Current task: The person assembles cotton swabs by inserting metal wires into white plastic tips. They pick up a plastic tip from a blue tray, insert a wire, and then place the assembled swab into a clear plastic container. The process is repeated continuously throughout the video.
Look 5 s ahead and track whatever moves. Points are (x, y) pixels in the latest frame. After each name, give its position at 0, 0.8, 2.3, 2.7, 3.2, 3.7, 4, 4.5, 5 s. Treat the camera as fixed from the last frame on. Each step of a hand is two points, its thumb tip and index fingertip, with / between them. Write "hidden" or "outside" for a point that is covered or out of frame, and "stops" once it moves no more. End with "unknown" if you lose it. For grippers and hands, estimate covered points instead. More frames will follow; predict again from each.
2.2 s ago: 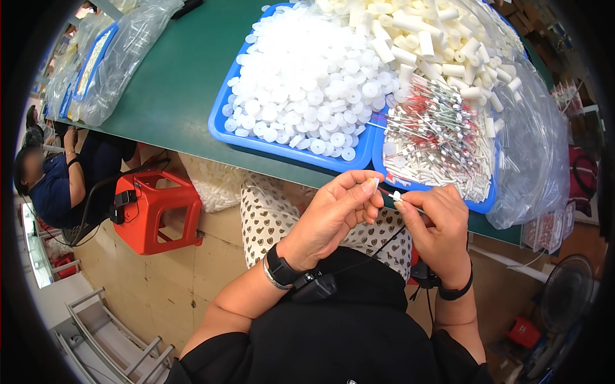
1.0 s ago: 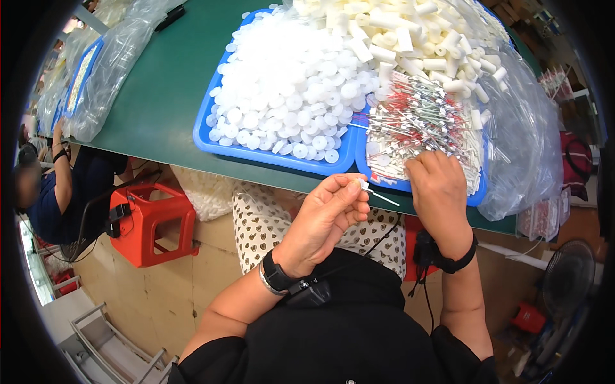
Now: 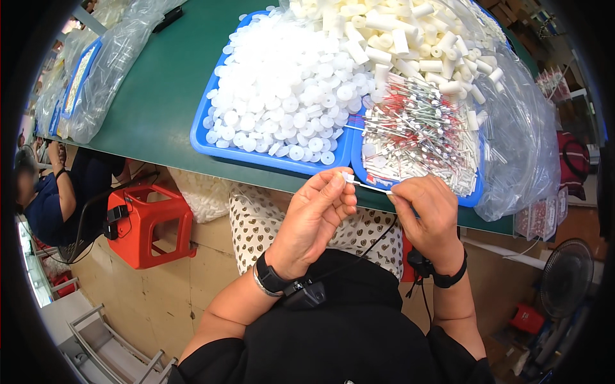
white-tipped wire stem: (365, 185) (392, 202) (394, 234) (398, 240) (398, 219) hidden hidden hidden hidden
translucent plastic disc: (347, 178) (380, 185) (383, 207) (378, 212) (362, 203) (351, 199) (351, 209) hidden hidden
white foam cylinder: (472, 120) (479, 120) (393, 224) (401, 224) (390, 210) (376, 200) (370, 207) (372, 215) (366, 221)
left hand: (335, 176)/(349, 172) (371, 182)/(386, 177) (376, 207)/(386, 202) (389, 222)/(392, 201) (380, 200)/(391, 206) (370, 193)/(378, 189) (375, 217)/(377, 201) (381, 222)/(394, 190) (355, 205)/(386, 196)
right hand: (396, 196)/(400, 190) (482, 123)/(482, 120) (393, 219)/(391, 213) (430, 199)/(426, 198) (488, 158)/(497, 144) (388, 224)/(394, 199) (384, 224)/(393, 204) (368, 226)/(374, 211) (358, 227)/(364, 208)

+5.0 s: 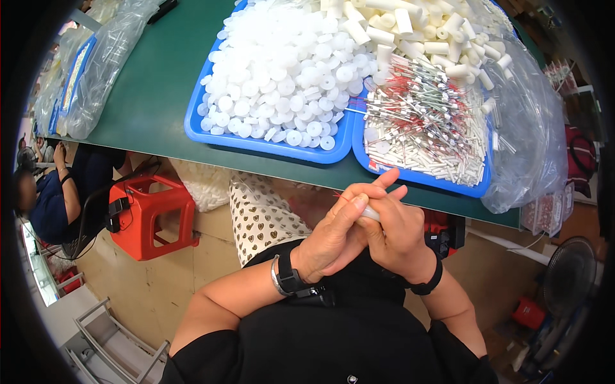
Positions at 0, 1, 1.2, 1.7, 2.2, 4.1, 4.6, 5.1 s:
white foam cylinder: (368, 211) (350, 215) (337, 214) hidden hidden hidden hidden hidden
white-tipped wire stem: hidden hidden hidden hidden (399, 123) (398, 175) (392, 180) (381, 175)
translucent plastic disc: hidden hidden hidden hidden hidden (368, 162) (384, 175) (376, 170)
left hand: (357, 193)/(390, 184) (335, 184)/(369, 188) (323, 199)/(343, 203) (318, 182)/(320, 179) (337, 126)/(340, 113) (348, 149)/(374, 157) (373, 166)/(386, 168) (367, 168)/(382, 168)
right hand: (360, 217)/(366, 197) (353, 206)/(337, 222) (331, 222)/(336, 207) (395, 160)/(394, 149) (410, 141)/(413, 133) (407, 184)/(412, 175) (402, 187)/(406, 178) (386, 182)/(388, 180)

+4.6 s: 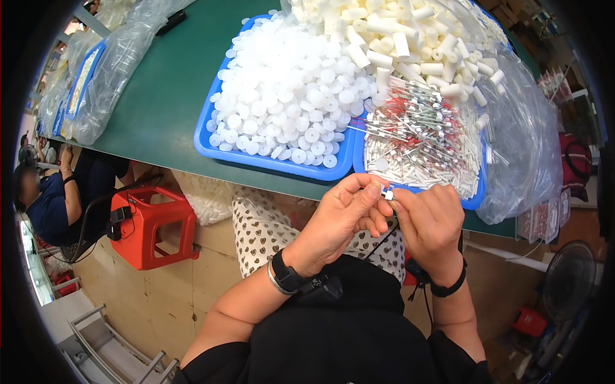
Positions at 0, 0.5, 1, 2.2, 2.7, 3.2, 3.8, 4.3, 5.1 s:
white-tipped wire stem: (389, 195) (379, 190) (376, 193) (380, 189) (385, 182) (390, 190) (388, 221) (403, 240) (410, 225)
translucent plastic disc: (381, 190) (374, 186) (359, 178) (377, 186) (367, 170) (372, 174) (383, 199) (384, 212) (376, 206)
thin white sleeve: hidden hidden hidden (384, 193) (384, 182) (389, 190) (388, 218) hidden hidden
white foam cylinder: hidden hidden hidden hidden hidden (486, 123) (395, 212) (393, 225) (394, 216)
left hand: (371, 183)/(383, 184) (365, 185)/(380, 184) (344, 171)/(361, 171) (367, 180)/(379, 179) (355, 164)/(369, 160) (362, 167)/(378, 162) (378, 194)/(387, 191) (380, 204)/(390, 205) (392, 204)/(397, 206)
right hand: (398, 202)/(401, 192) (384, 197)/(385, 196) (384, 153)/(386, 150) (380, 201)/(383, 193) (464, 106)/(461, 97) (486, 138)/(483, 121) (402, 206)/(386, 202) (400, 219)/(393, 214) (491, 173)/(503, 159)

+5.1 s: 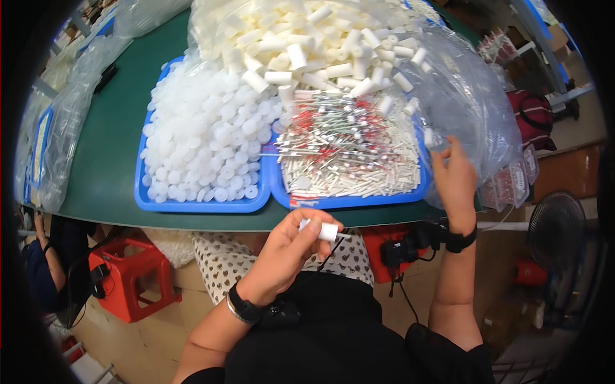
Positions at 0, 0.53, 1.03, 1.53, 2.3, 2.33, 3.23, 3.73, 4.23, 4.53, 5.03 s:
translucent plastic disc: (304, 226) (286, 223) (289, 229) (302, 236) (291, 226) (294, 227) (279, 234) (261, 243) hidden hidden hidden
white foam cylinder: (325, 231) (307, 223) (305, 227) (313, 236) (305, 228) (306, 229) (289, 241) (270, 244) hidden hidden hidden
clear plastic tube: hidden (330, 222) (330, 223) (324, 226) (316, 231) (317, 232) (300, 251) (280, 246) hidden hidden hidden
white-tipped wire stem: hidden hidden hidden hidden hidden hidden hidden hidden hidden (308, 153) (330, 198)
left hand: (319, 220)/(327, 220) (302, 214)/(308, 213) (311, 229)/(311, 212) (330, 245)/(333, 206) (276, 211)/(313, 197) (276, 212)/(313, 198) (254, 219)/(294, 202) (271, 251)/(293, 264) (253, 179)/(252, 164) (254, 172)/(252, 162) (277, 213)/(293, 197)
right hand: (433, 157)/(444, 139) (340, 235)/(335, 216) (333, 236)/(330, 217) (316, 245)/(312, 227) (299, 238)/(303, 215) (301, 237)/(304, 214) (299, 230)/(282, 247) (282, 258)/(281, 236) (306, 163)/(303, 157) (318, 159)/(313, 149) (332, 202)/(324, 193)

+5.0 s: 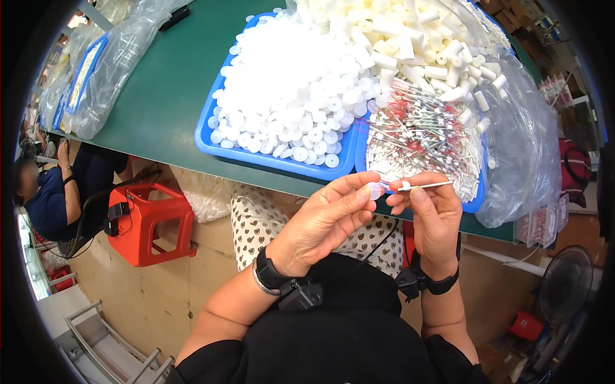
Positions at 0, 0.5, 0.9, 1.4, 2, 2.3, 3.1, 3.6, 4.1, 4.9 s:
white-tipped wire stem: (415, 186) (413, 190) (410, 195) (396, 202) (379, 197) (376, 196) (379, 191) (375, 186) (358, 176) (354, 174)
translucent plastic disc: (373, 191) (370, 189) (370, 191) (375, 199) (372, 193) (370, 191) (361, 182) (357, 179) (342, 170) (334, 168)
left hand: (362, 187)/(375, 177) (355, 182)/(372, 176) (359, 185)/(372, 179) (366, 193)/(377, 185) (361, 189)/(380, 184) (360, 184)/(376, 181) (352, 178)/(363, 172) (348, 176)/(360, 168) (329, 167)/(344, 159) (321, 164)/(336, 156)
right hand: (417, 190)/(410, 180) (409, 195)/(405, 184) (405, 199)/(404, 188) (392, 204)/(393, 197) (382, 204)/(382, 195) (377, 207)/(376, 199) (426, 180)/(426, 181) (423, 177)/(423, 174) (383, 216)/(381, 212) (410, 182)/(405, 174)

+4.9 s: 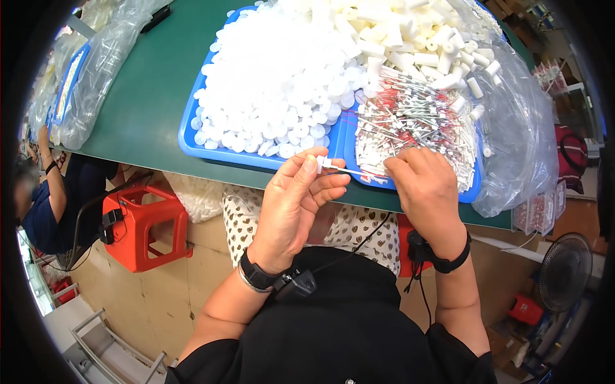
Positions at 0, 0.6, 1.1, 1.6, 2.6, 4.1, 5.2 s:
white-tipped wire stem: (342, 169) (353, 165) (358, 163) (379, 180) (387, 199) (394, 229) hidden
translucent plastic disc: (321, 163) (333, 159) (337, 159) (368, 177) (372, 180) (370, 198) (338, 198)
thin white sleeve: hidden (392, 168) (389, 172) (384, 182) (387, 198) hidden hidden
white foam cylinder: (487, 150) (487, 150) (487, 150) (487, 150) (478, 115) (385, 213) (359, 195)
left hand: (307, 160)/(323, 151) (322, 155)/(334, 147) (328, 156)/(340, 148) (368, 180)/(375, 158) (363, 174)/(382, 173) (382, 209)/(387, 186) (359, 192)/(364, 187)
right hand: (403, 173)/(397, 166) (399, 171)/(400, 164) (396, 178)/(401, 171) (391, 182)/(381, 188) (475, 127)/(479, 124) (468, 152)/(464, 151) (383, 217)/(387, 197)

